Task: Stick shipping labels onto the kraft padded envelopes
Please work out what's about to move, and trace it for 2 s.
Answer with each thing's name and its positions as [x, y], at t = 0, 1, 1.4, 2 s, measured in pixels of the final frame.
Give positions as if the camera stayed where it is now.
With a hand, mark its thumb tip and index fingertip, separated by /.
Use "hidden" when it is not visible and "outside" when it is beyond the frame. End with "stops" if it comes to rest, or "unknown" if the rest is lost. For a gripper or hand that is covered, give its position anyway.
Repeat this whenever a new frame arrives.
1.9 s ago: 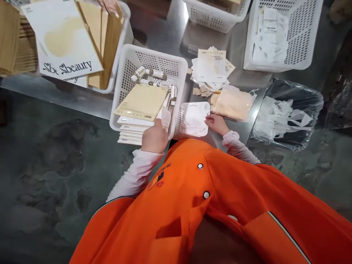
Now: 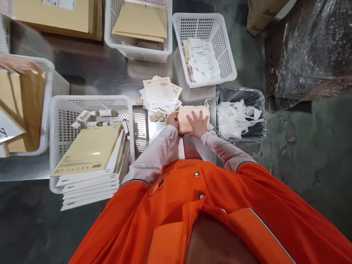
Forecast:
pink plastic pack of small kraft envelopes: [193, 120] [205, 101] stops
small kraft sbeauty envelope: hidden hidden [187, 109] [189, 120]
small stack of kraft sbeauty envelopes: hidden hidden [186, 111] [187, 121]
left hand: [179, 121]/[180, 116] [194, 114]/[194, 113] [185, 116]/[182, 115] [179, 139]/[180, 132]
right hand: [189, 133]/[187, 114] [195, 118]/[201, 101] [194, 112]/[201, 98] unknown

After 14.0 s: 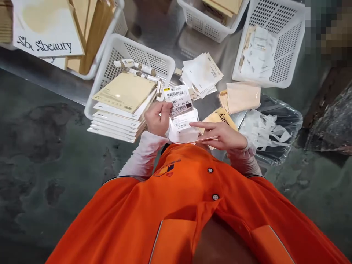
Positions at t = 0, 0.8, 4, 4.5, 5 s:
white product packet with yellow circle: [199, 140] [195, 147] [197, 124] [216, 132] [209, 125]
white barcode shipping label: [181, 109] [180, 112] [106, 121] stops
left hand: [169, 101]/[170, 109] [170, 104]/[170, 112] [190, 118]/[185, 117] [194, 100]/[193, 99] [203, 104]/[203, 102]
right hand: [201, 143]/[193, 144] [202, 148]/[194, 150] [208, 121]/[208, 120] [222, 132]/[220, 127] [215, 123]/[215, 121]

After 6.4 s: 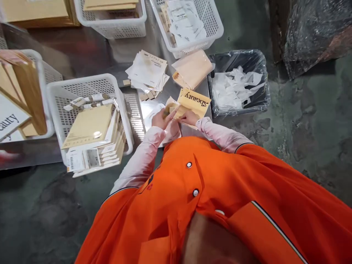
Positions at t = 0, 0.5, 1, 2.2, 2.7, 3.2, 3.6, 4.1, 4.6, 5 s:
small kraft sbeauty envelope: [193, 104] [194, 104] [192, 105] [191, 104] [192, 103] [190, 105] [188, 104] [182, 118] [167, 100] [77, 101]
white product packet with yellow circle: [174, 111] [177, 111] [168, 118] [185, 118] hidden hidden hidden hidden hidden hidden
left hand: [173, 114]/[168, 112] [181, 112]/[174, 112] [165, 122]/[159, 116] [182, 122]/[181, 121] [179, 122]/[173, 104] [170, 119]/[157, 104] [173, 114]/[170, 111] [174, 119]/[170, 115] [147, 123]/[147, 123] [82, 125]/[72, 125]
right hand: [181, 120]/[182, 122] [183, 118]/[185, 122] [178, 119]/[182, 121] [192, 109]/[190, 113] [181, 105]/[181, 110] [174, 112]/[175, 117] [168, 120]/[168, 123] [168, 107]/[169, 108] [159, 79]/[164, 83] [143, 87]/[144, 86]

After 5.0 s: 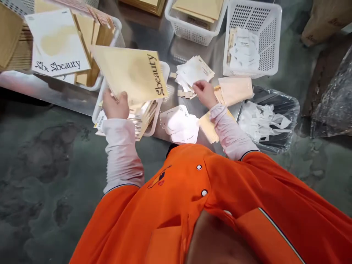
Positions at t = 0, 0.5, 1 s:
small kraft sbeauty envelope: [131, 73] [137, 87] [137, 87]
left hand: [129, 95]/[120, 91] [188, 86]/[189, 85] [210, 84]/[204, 85]
right hand: [190, 87]/[191, 86] [173, 117]/[175, 108] [184, 113]/[186, 113]

